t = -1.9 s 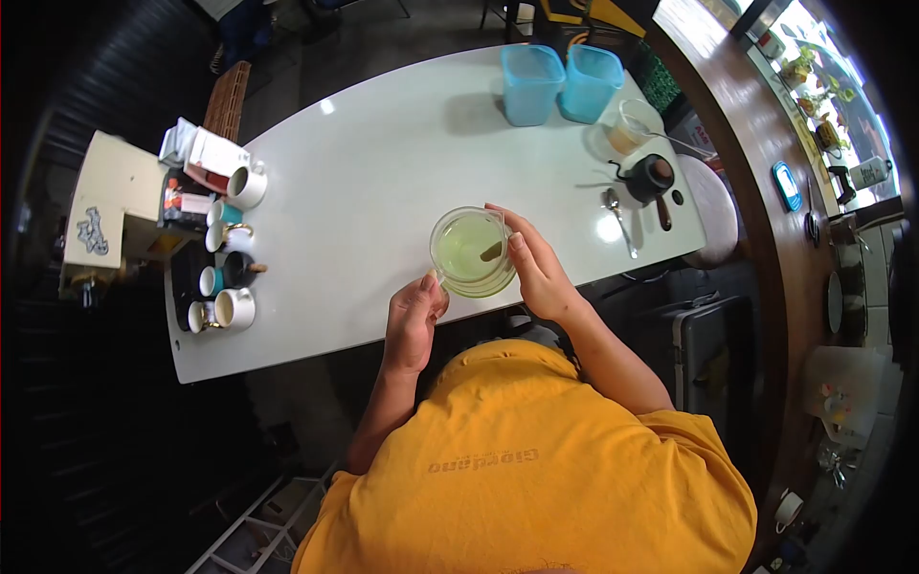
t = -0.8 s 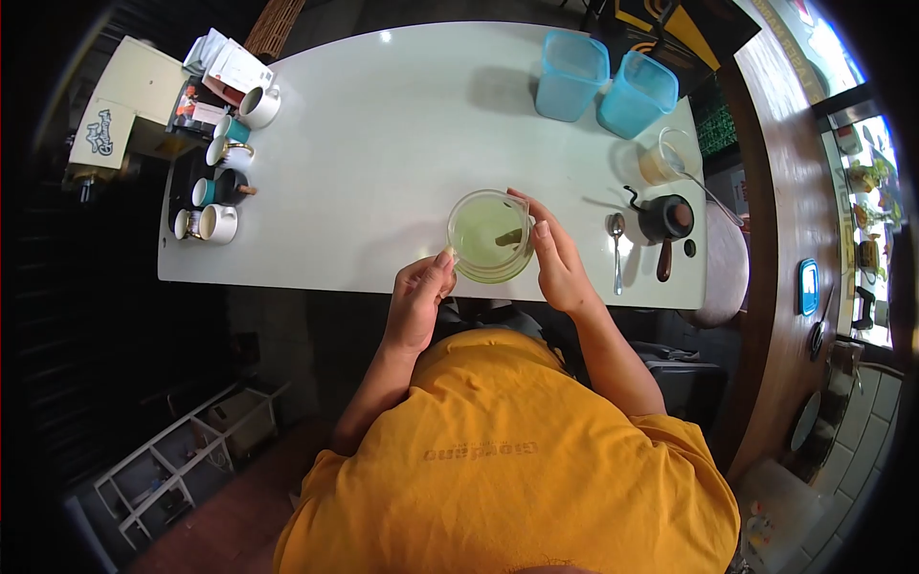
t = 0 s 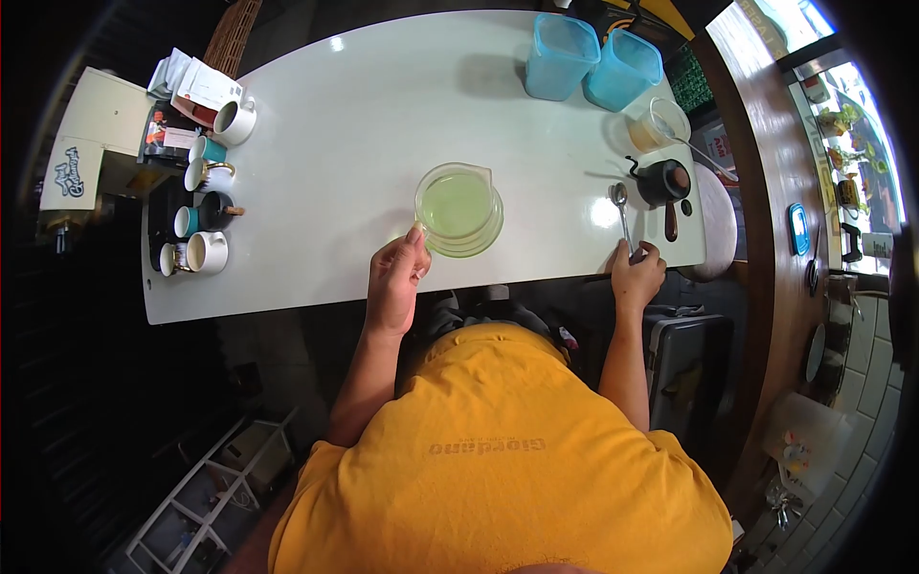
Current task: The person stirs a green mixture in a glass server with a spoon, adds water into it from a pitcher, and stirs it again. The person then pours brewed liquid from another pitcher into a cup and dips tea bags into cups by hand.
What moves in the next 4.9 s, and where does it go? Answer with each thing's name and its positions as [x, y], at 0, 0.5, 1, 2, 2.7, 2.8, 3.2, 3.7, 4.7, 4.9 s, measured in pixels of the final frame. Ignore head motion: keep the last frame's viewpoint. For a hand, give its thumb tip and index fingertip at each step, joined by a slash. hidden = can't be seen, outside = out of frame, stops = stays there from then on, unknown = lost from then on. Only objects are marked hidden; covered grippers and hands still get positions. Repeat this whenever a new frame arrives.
glass server with green liquid: [459, 210] [455, 210] [474, 204] [501, 214] [498, 217] [501, 217] [503, 216] [504, 216] [520, 215] [523, 215]
long metal spoon: [625, 220] [617, 214] [591, 173] [510, 232] [516, 209] [514, 206] [512, 216] [512, 211] [534, 205] [544, 219]
left hand: [413, 230]/[410, 271] [407, 228]/[403, 269] [428, 219]/[423, 258] [468, 225]/[458, 264] [471, 230]/[462, 269] [475, 230]/[462, 269] [475, 230]/[464, 270] [476, 228]/[467, 268] [492, 223]/[478, 263] [495, 222]/[481, 261]
right hand: [626, 243]/[642, 245] [632, 239]/[632, 241] [669, 196]/[646, 186] [523, 222]/[531, 221] [529, 222]/[527, 213] [529, 218]/[528, 209] [526, 225]/[532, 218] [528, 223]/[526, 214] [546, 222]/[549, 213] [559, 228]/[559, 219]

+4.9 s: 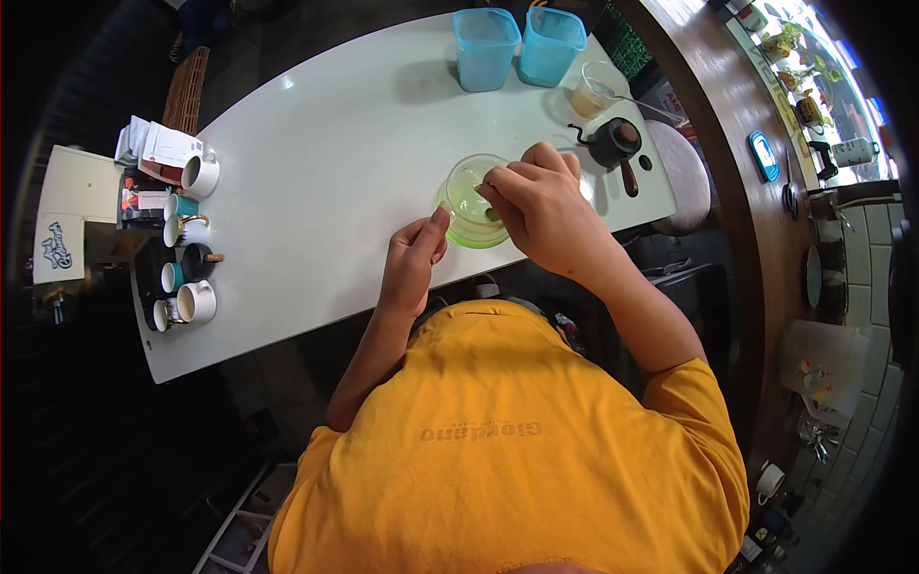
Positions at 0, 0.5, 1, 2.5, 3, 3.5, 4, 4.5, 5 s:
glass server with green liquid: [475, 202] [493, 189] [518, 177] [525, 141] stops
long metal spoon: [482, 195] [538, 192] [610, 183] [601, 190] stops
white cup with gold handle: [167, 313] [167, 313] [167, 313] [167, 313] [167, 313] [167, 313] [166, 313] [167, 361] [244, 376]
left hand: [438, 210]/[435, 250] [457, 195]/[449, 234] [494, 179]/[488, 211] [503, 148]/[507, 162] [344, 209]/[365, 213] [186, 338]/[197, 333] [175, 323]/[180, 316] [171, 376]/[177, 371] [242, 405]/[246, 401]
right hand: [495, 199]/[494, 191] [570, 235]/[575, 221] [642, 221]/[642, 210] [617, 210]/[620, 206] [574, 203]/[577, 198] [328, 240]/[319, 234] [246, 294]/[238, 289] [245, 310]/[240, 305] [327, 359]/[317, 345]

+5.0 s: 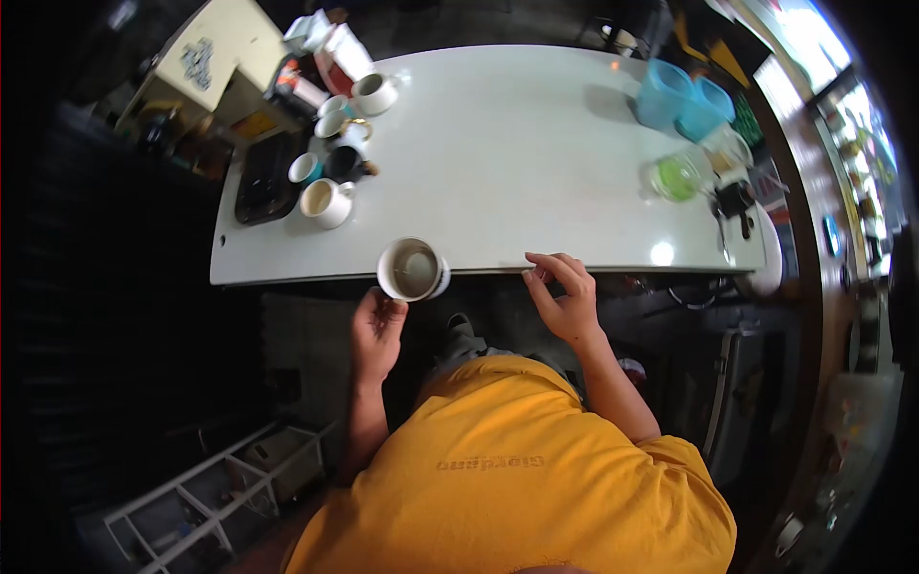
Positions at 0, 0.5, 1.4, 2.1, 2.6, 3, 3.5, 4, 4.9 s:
white cup with gold handle: [412, 270] [662, 366] [593, 519] outside outside outside outside outside outside
left hand: [401, 298]/[400, 300] [641, 375]/[631, 365] [591, 507]/[571, 493] outside [622, 571]/[607, 563] outside/[614, 566] outside outside outside
right hand: [531, 277]/[532, 258] [639, 390]/[690, 349] [545, 560]/outside outside outside outside outside outside outside

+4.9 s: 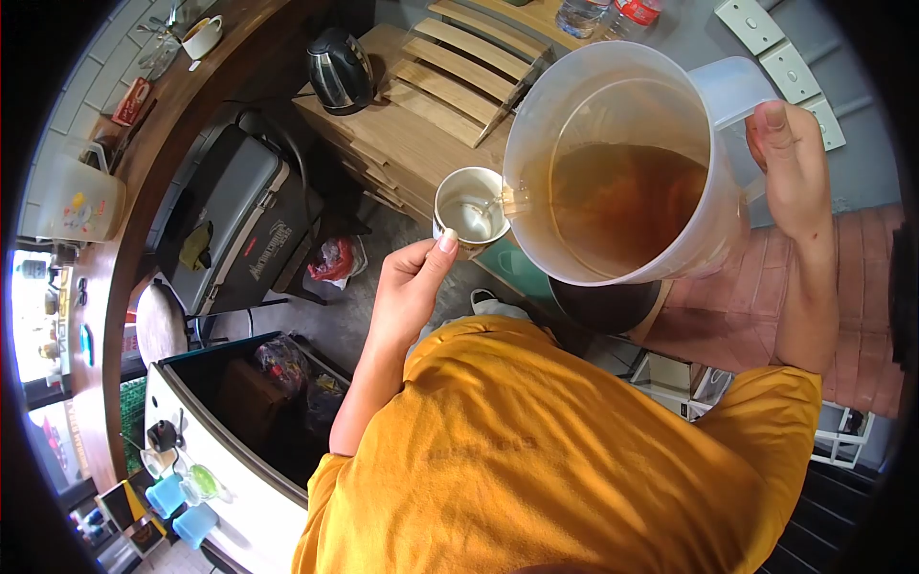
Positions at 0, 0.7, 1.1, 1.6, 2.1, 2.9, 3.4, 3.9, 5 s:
white cup with gold handle: [472, 208] [459, 218] stops
left hand: [449, 238]/[458, 268] [433, 251]/[444, 286] [435, 251]/[458, 275] [437, 252]/[460, 271] [438, 250]/[448, 286] unknown

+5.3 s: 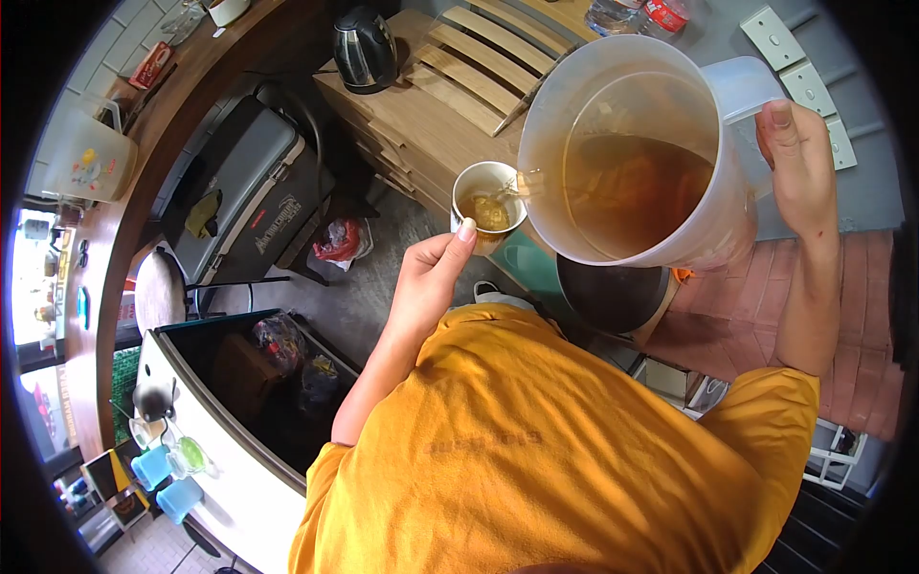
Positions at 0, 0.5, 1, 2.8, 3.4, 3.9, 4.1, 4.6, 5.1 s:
right hand: [770, 99]/[747, 129] [770, 103]/[749, 135] [778, 100]/[780, 151] [766, 83]/[771, 134] [764, 83]/[771, 137] [760, 90]/[733, 116] [763, 92]/[737, 119] [761, 102]/[736, 124] [769, 118]/[744, 138]

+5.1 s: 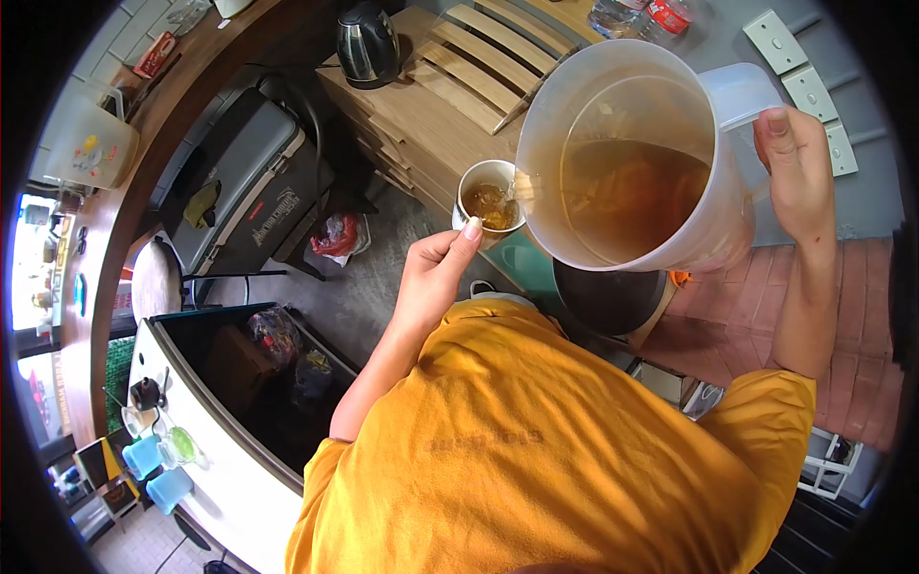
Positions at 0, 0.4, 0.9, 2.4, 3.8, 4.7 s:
white cup with gold handle: [492, 198] [499, 199] [510, 199] [449, 205] [291, 228] [162, 87]
plastic pitcher of brown tea: [626, 158] [632, 162] [642, 166] [562, 147] [500, 144] hidden
left hand: [473, 227]/[489, 248] [479, 227]/[494, 252] [491, 224]/[503, 248] [423, 237]/[430, 276] [269, 264]/[287, 295] [143, 109]/[156, 124]
right hand: [767, 110]/[742, 134] [770, 116]/[744, 135] [781, 118]/[779, 162] [622, 167]/[603, 179] [339, 227]/[327, 189] [215, 8]/[210, 3]

